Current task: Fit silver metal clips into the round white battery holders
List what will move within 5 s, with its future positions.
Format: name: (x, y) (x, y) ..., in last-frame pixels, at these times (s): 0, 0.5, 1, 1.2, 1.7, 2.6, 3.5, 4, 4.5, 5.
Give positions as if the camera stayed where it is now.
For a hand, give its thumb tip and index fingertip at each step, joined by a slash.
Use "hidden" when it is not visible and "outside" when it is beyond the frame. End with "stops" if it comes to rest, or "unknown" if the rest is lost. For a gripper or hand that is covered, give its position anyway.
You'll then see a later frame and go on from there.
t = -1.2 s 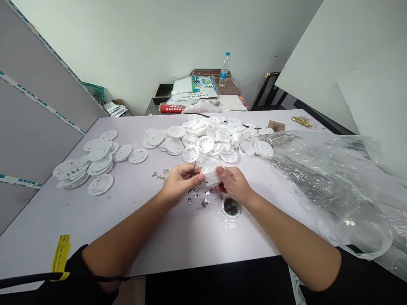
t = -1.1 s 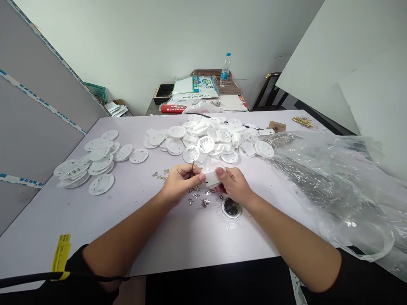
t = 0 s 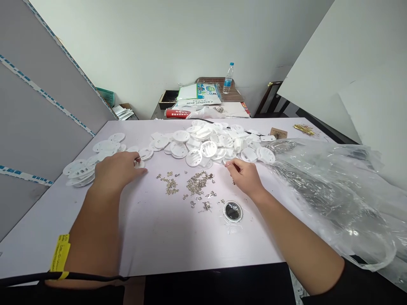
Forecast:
round white battery holder: (194, 158) (196, 158) (217, 174) (227, 162) (226, 161) (220, 171) (218, 171) (212, 178) (212, 178) (217, 172)
thin dark metal tool: (137, 159) (174, 168) (217, 177) (211, 170) (208, 169) (202, 181) (202, 184) (201, 182) (200, 179) (198, 177)
left hand: (147, 167)/(136, 166) (200, 165)/(197, 160) (219, 178)/(221, 174) (213, 173)/(209, 173) (211, 170)/(207, 172) (199, 179)/(206, 181) (202, 177)/(210, 183) (199, 177)/(211, 182) (204, 176)/(212, 177) (211, 176)/(210, 174)
right hand: (227, 164)/(227, 171) (224, 165)/(223, 173) (222, 167)/(218, 172) (227, 163)/(228, 167) (227, 164)/(226, 166) (219, 169)/(225, 169) (216, 172)/(222, 164) (213, 175)/(210, 183) (211, 178)/(212, 180) (212, 175)/(214, 177)

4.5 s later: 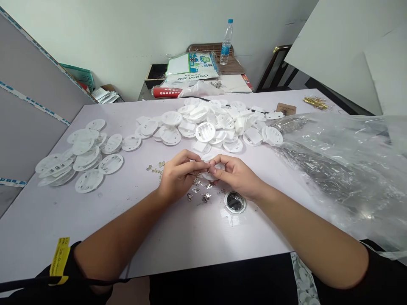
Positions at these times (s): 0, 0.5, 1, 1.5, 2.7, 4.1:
round white battery holder: (210, 169) (215, 161) (216, 156) (214, 158) (216, 171) (219, 175)
thin dark metal tool: (195, 170) (194, 167) (189, 164) (190, 162) (191, 166) (210, 175)
left hand: (201, 166)/(211, 167) (209, 165)/(207, 163) (203, 159)/(199, 165) (202, 161)/(198, 167) (211, 167)/(205, 164) (194, 175)/(207, 176)
right hand: (208, 168)/(210, 169) (210, 164)/(212, 166) (213, 165)/(216, 141) (211, 168)/(210, 148) (203, 191)/(207, 153) (217, 184)/(216, 172)

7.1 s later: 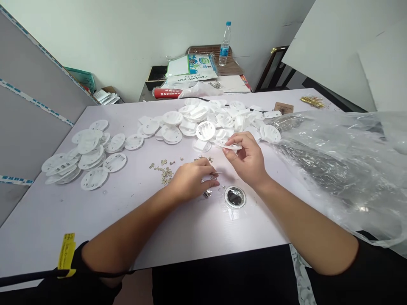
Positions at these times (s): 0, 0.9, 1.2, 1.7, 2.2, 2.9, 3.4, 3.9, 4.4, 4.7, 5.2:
round white battery holder: (227, 146) (226, 147) (213, 161) (215, 161) (213, 164) (214, 162) (214, 164) (216, 163) (217, 163) (218, 166) (221, 168)
thin dark metal tool: hidden hidden (196, 150) (201, 155) (197, 156) (199, 154) (195, 156) (196, 156) (194, 155) (195, 157) (190, 158)
left hand: (216, 181)/(215, 176) (204, 169)/(205, 173) (201, 152)/(199, 161) (203, 159)/(201, 165) (208, 162)/(204, 163) (206, 158)/(202, 164) (210, 162)/(202, 167) (212, 160)/(203, 163) (212, 164)/(203, 165) (210, 169)/(202, 167) (212, 172)/(201, 171)
right hand: (224, 150)/(228, 146) (223, 155)/(225, 147) (214, 172)/(211, 158) (215, 171)/(213, 160) (215, 171)/(213, 163) (216, 169)/(214, 162) (216, 171)/(215, 166) (216, 171)/(218, 166) (216, 172)/(219, 166) (216, 177)/(222, 169) (217, 183)/(223, 170)

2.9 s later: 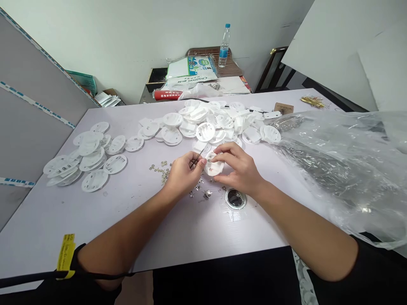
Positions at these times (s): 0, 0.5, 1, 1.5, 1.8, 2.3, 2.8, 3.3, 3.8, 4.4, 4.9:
round white battery holder: (214, 164) (214, 165) (216, 164) (217, 164) (218, 167) (221, 169) (221, 170) (221, 174) stops
thin dark metal tool: (199, 155) (195, 157) (195, 158) (194, 157) (195, 158) (190, 159) (195, 168) (213, 175) (213, 174) hidden hidden
left hand: (206, 159)/(202, 166) (210, 163)/(202, 168) (212, 161)/(203, 164) (212, 165)/(203, 166) (210, 170)/(202, 168) (212, 173)/(201, 172) (211, 171)/(205, 168) (197, 174)/(210, 175) (197, 174)/(211, 175) (196, 175)/(206, 178) (200, 176)/(207, 179)
right hand: (216, 170)/(214, 164) (216, 172)/(215, 167) (216, 172)/(218, 167) (216, 173)/(219, 167) (216, 179)/(222, 170) (217, 185)/(223, 171) (221, 178)/(219, 171) (226, 179)/(220, 172) (226, 179)/(220, 172) (225, 180)/(227, 174) (224, 180)/(225, 174)

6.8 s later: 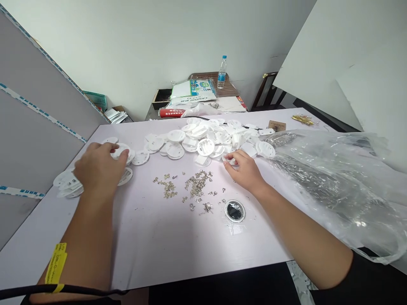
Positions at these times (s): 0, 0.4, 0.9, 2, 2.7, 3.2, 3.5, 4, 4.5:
round white battery holder: (205, 147) (208, 146) (219, 167) (225, 160) (217, 174) (213, 176) (212, 179) (213, 175) (221, 182)
thin dark metal tool: (117, 147) (162, 158) (214, 171) hidden (190, 168) (190, 173) (192, 172) (191, 175) hidden
left hand: (130, 147)/(121, 151) (210, 155)/(207, 151) (218, 170)/(217, 167) (203, 170)/(205, 172) (203, 171)/(204, 170) (205, 175)/(202, 175) (206, 175)/(200, 176) (209, 177)/(206, 172) (198, 180)/(203, 180)
right hand: (225, 163)/(225, 160) (223, 164)/(221, 161) (225, 167)/(218, 165) (226, 163)/(224, 149) (215, 175)/(213, 169) (213, 177)/(210, 174) (212, 179)/(209, 178) (209, 184)/(206, 165) (215, 193)/(214, 176)

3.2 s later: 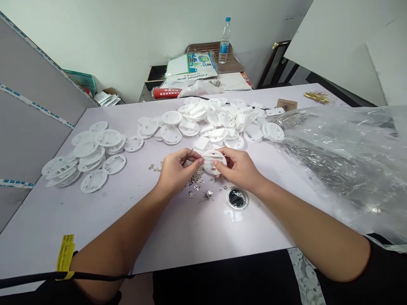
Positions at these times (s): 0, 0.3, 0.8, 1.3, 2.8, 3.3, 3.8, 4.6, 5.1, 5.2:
round white battery holder: (214, 162) (212, 165) (214, 161) (222, 168) (219, 171) (220, 170) (226, 159) (213, 157) (221, 152) (227, 141)
thin dark metal tool: (187, 158) (190, 158) (188, 161) hidden hidden hidden (208, 166) (189, 166) (195, 165) (200, 165)
left hand: (204, 160)/(201, 161) (205, 161)/(199, 162) (209, 163)/(205, 158) (197, 166)/(202, 166) (200, 177)/(208, 176) (199, 177)/(208, 175) (212, 169)/(217, 163) (209, 164)/(207, 160) (206, 161)/(206, 154) (208, 166)/(212, 162)
right hand: (214, 163)/(210, 160) (212, 166)/(208, 164) (208, 171)/(205, 150) (215, 180)/(215, 161) (216, 181)/(215, 169) (217, 181)/(216, 167) (214, 160)/(222, 153) (217, 152)/(210, 160) (228, 141)/(218, 152) (229, 141)/(227, 144)

